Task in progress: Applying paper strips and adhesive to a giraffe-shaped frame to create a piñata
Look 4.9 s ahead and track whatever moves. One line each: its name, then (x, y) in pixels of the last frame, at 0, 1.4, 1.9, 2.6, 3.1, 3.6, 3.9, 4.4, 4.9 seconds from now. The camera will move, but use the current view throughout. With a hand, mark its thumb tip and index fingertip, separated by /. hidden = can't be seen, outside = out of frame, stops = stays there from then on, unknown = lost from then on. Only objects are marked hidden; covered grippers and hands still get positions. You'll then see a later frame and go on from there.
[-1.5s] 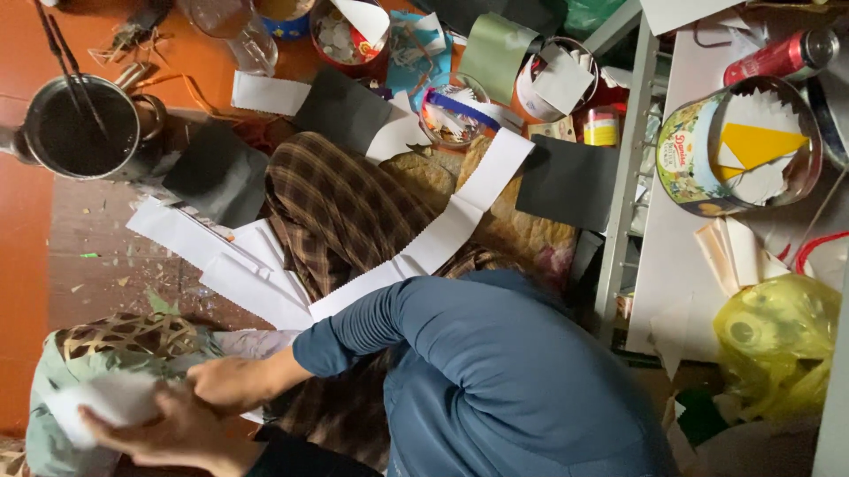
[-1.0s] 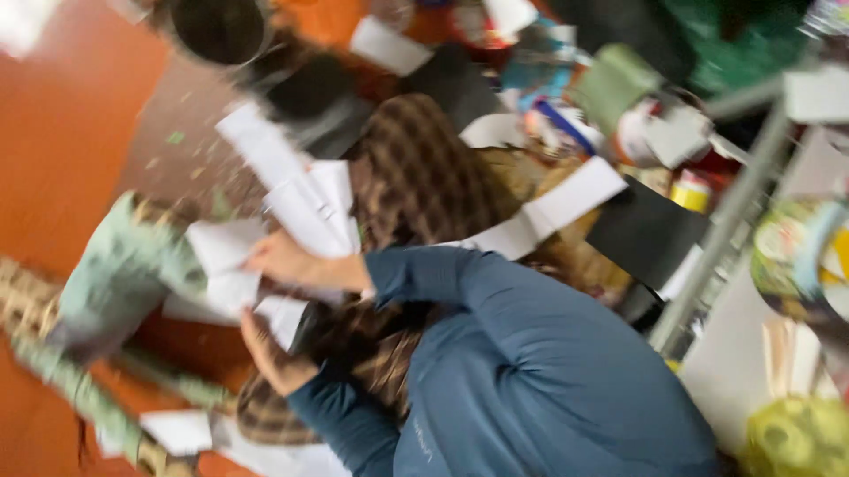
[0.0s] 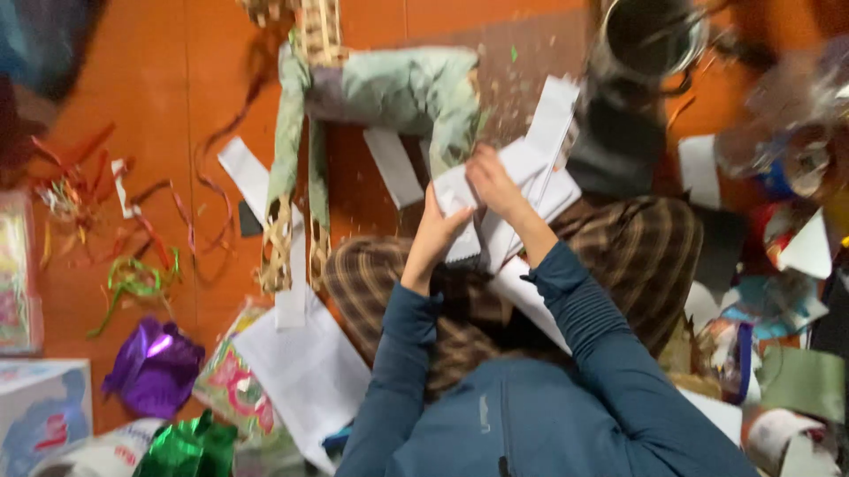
giraffe-shaped woven frame partly covered in paper: (378, 86) (386, 82) (392, 90) (393, 95) (377, 88) (385, 87) (391, 85) (391, 78) (391, 74)
white serrated paper strip: (488, 172) (439, 186) (383, 154) (509, 151) (499, 154) (481, 173) (464, 166) (471, 160) (472, 160)
left hand: (481, 208)/(442, 173) (492, 198)/(446, 162) (407, 150)/(364, 130) (467, 168)/(471, 168) (486, 173)/(466, 166) (485, 178)/(443, 153) (481, 180)/(443, 142) (479, 181)/(463, 164) (480, 182)/(464, 174)
right hand: (467, 167)/(463, 165) (454, 164)/(452, 169) (466, 151)/(463, 157) (504, 151)/(510, 156) (531, 151)/(538, 151) (509, 146)/(509, 143) (481, 147)/(490, 132) (476, 104)/(511, 72) (473, 101)/(510, 67)

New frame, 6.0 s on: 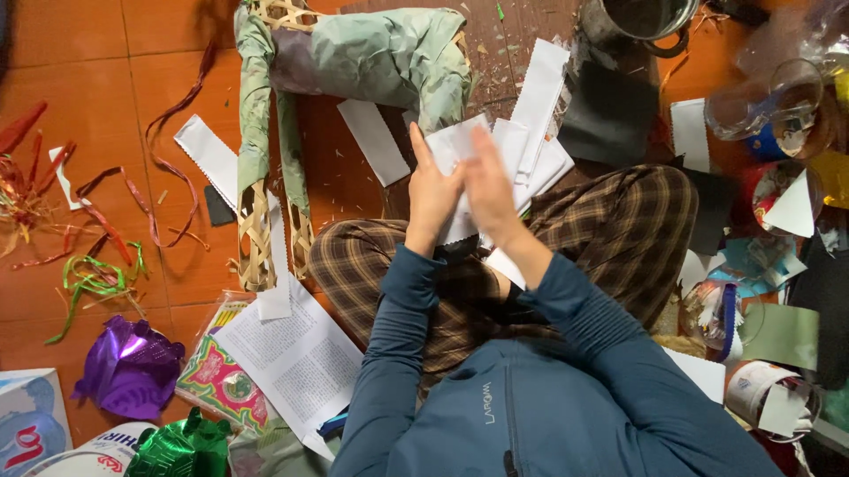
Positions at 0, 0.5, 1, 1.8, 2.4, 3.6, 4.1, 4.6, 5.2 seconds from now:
giraffe-shaped woven frame partly covered in paper: (356, 56) (357, 53) (350, 51) (327, 43) (308, 64) (322, 31) (356, 29) (365, 37) (368, 34)
white serrated paper strip: (458, 143) (445, 146) (433, 143) (417, 136) (405, 143) (431, 106) (455, 114) (444, 112) (454, 115)
thin glue brush: hidden hidden hidden hidden outside (612, 5) (497, 62) (417, 121) (434, 70)
left hand: (464, 163)/(411, 123) (472, 161)/(419, 119) (407, 111)/(421, 117) (401, 114)/(403, 104) (366, 117)/(392, 121) (375, 83)/(404, 82) (412, 95)/(421, 75) (393, 104)/(430, 91) (391, 111)/(435, 104)
right hand: (464, 158)/(478, 123) (433, 108)/(444, 130) (431, 109)/(432, 124) outside outside (627, 28)/(614, 28) (564, 60)/(554, 37) (479, 112)/(481, 113) (496, 72)/(494, 49)

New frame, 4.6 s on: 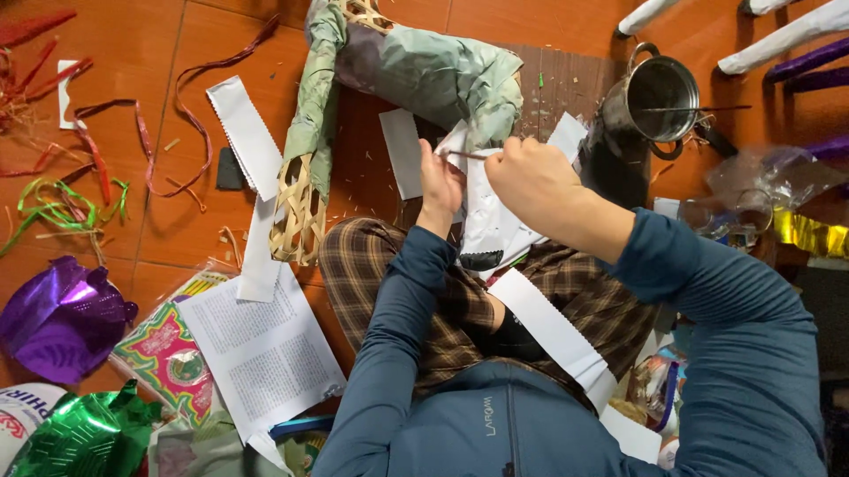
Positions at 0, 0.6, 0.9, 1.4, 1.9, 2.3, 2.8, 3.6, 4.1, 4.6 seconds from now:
giraffe-shaped woven frame partly covered in paper: (414, 73) (418, 71) (421, 73) (413, 67) (424, 74) (422, 80) (438, 54) (540, 26) (492, 31) (445, 88)
white serrated paper strip: (467, 156) (475, 161) (479, 164) (469, 162) (477, 178) (478, 169) (478, 156) (609, 85) (579, 86) hidden
thin glue brush: (471, 155) (497, 116) (684, 92) (712, 139) (712, 139) (712, 139) hidden hidden hidden hidden
black paper square: (613, 175) (613, 175) (613, 175) (613, 175) (613, 175) (613, 175) (613, 175) (605, 187) (619, 185) (470, 223)
left hand: (423, 137)/(458, 134) (419, 143)/(460, 147) (445, 142)/(469, 130) (448, 143)/(455, 131) (464, 141)/(460, 121) (498, 157)/(507, 110) (283, 241)/(275, 225) (413, 198)/(408, 173) (442, 213)/(449, 211) (441, 222)/(440, 217)
right hand: (509, 164)/(510, 165) (531, 134)/(534, 115) (707, 119)/(719, 118) (506, 196)/(509, 168) (475, 227)/(484, 193) (469, 230)/(479, 196) (461, 230)/(478, 193) (633, 203)/(643, 220) (643, 206)/(658, 207) (475, 244)/(472, 234)

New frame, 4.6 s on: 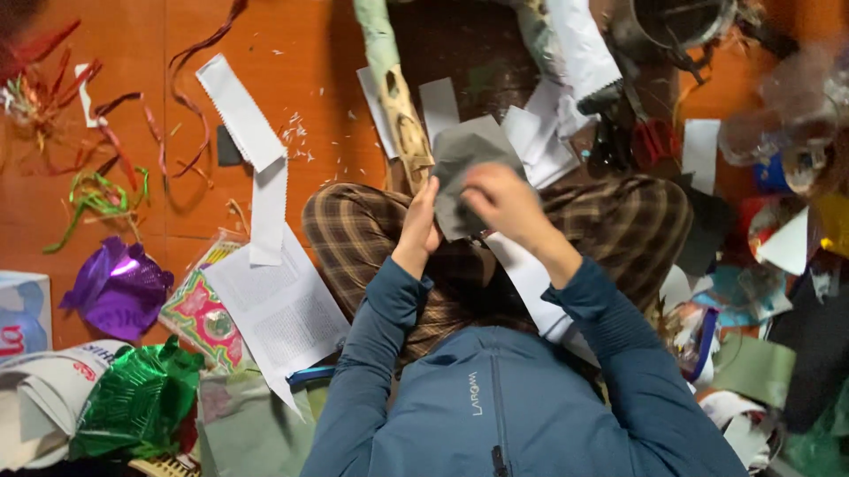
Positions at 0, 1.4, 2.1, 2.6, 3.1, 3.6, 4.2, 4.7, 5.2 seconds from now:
giraffe-shaped woven frame partly covered in paper: (424, 20) outside (409, 44) outside outside outside (381, 16) (383, 97) (400, 75)
black paper square: (471, 172) (452, 150) (452, 150) (452, 150) (452, 150) (452, 150) (452, 150) (452, 150) (457, 175)
red-handled scissors: (657, 136) (651, 106) (591, 192) (475, 226) (454, 146) (466, 135) (656, 158) (663, 138) (660, 154)
left hand: (434, 174)/(437, 169) (407, 166)/(412, 156) (387, 104)/(392, 104) (403, 68)/(405, 83) (415, 73)/(412, 86) (414, 66)/(416, 88) (361, 126)/(389, 125) (400, 161)/(405, 144) (407, 181)/(409, 171)
right hand: (466, 195)/(463, 185) (654, 134)/(670, 100) (599, 206)/(607, 166) (451, 256)/(462, 211) (417, 149)/(435, 130) (440, 132)/(442, 127) (649, 140)/(657, 138) (658, 138)/(665, 137) (478, 186)/(503, 199)

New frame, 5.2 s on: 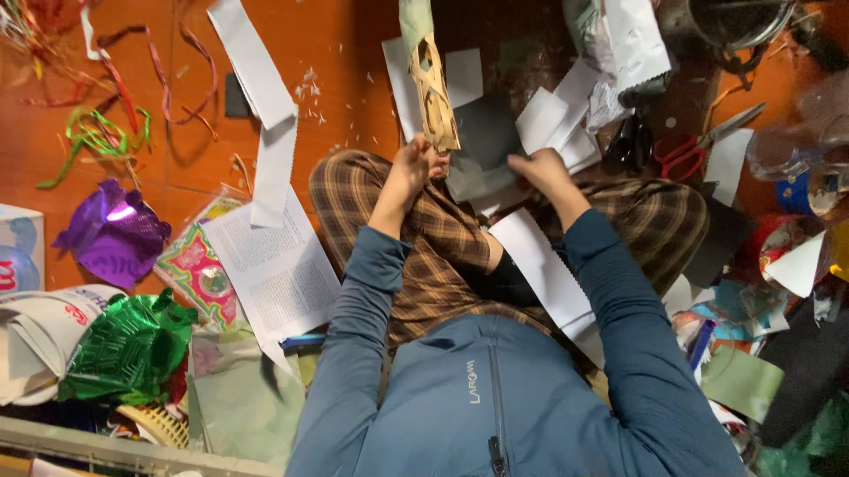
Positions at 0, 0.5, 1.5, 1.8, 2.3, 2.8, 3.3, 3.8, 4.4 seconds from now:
giraffe-shaped woven frame partly covered in paper: (444, 27) outside outside (399, 42) (397, 36) (401, 46) (407, 47) (412, 42) (416, 34)
black paper square: (483, 146) (506, 135) (426, 178) (419, 163) (429, 151) (446, 159) (446, 155) (439, 154) (432, 148)
left hand: (432, 146)/(436, 135) (461, 161)/(462, 165) (401, 165)/(434, 167) (441, 183)/(429, 163) (422, 128)/(388, 112) (432, 127)/(405, 101) (446, 126)/(417, 106) (442, 124)/(425, 114) (441, 123)/(440, 117)
right hand: (504, 159)/(526, 176) (541, 154)/(535, 129) (452, 210)/(443, 201) (431, 149)/(439, 149) (426, 129)/(422, 93) (434, 119)/(429, 129) (453, 159)/(456, 156) (443, 156)/(449, 123) (452, 120)/(434, 107)

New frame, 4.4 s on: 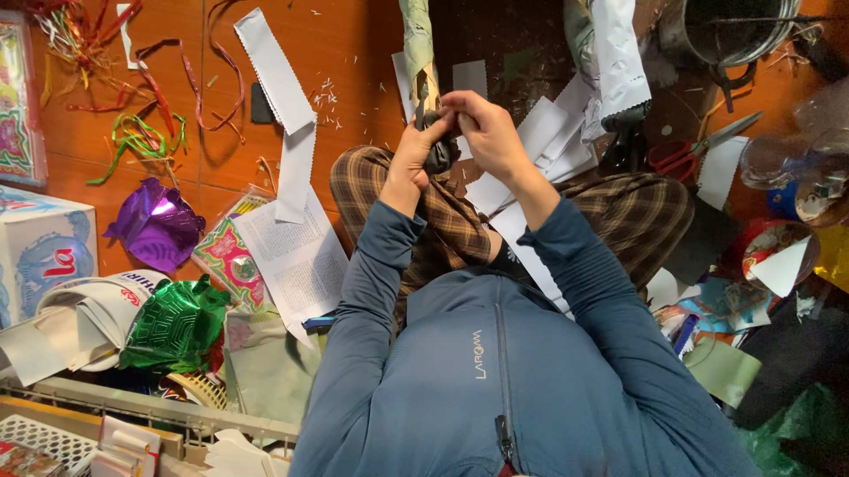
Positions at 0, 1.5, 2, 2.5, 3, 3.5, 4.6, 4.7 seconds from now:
giraffe-shaped woven frame partly covered in paper: (424, 29) outside outside outside outside outside outside outside
white serrated paper strip: hidden outside outside (599, 10) (595, 32) (598, 29) hidden hidden
black paper square: (436, 143) (410, 109) (416, 111) (397, 135) (399, 150) (406, 147) (410, 155) (415, 152)
white serrated paper strip: (524, 252) (509, 179) (547, 176) (705, 131) (758, 57) (725, 35) (629, 62) (632, 54)
left hand: (447, 118)/(445, 113) (413, 68)/(416, 78) (421, 74)/(423, 79) (411, 95)/(413, 98) (408, 110)/(411, 102) (412, 109)/(416, 100) (422, 123)/(416, 111) (427, 118)/(423, 116)
right hand: (459, 115)/(442, 101) (518, 185)/(531, 172) (553, 163)/(558, 149) (734, 76)/(739, 102) (738, 22)/(761, 24) outside/(705, 30) outside (655, 1)/(663, 0)

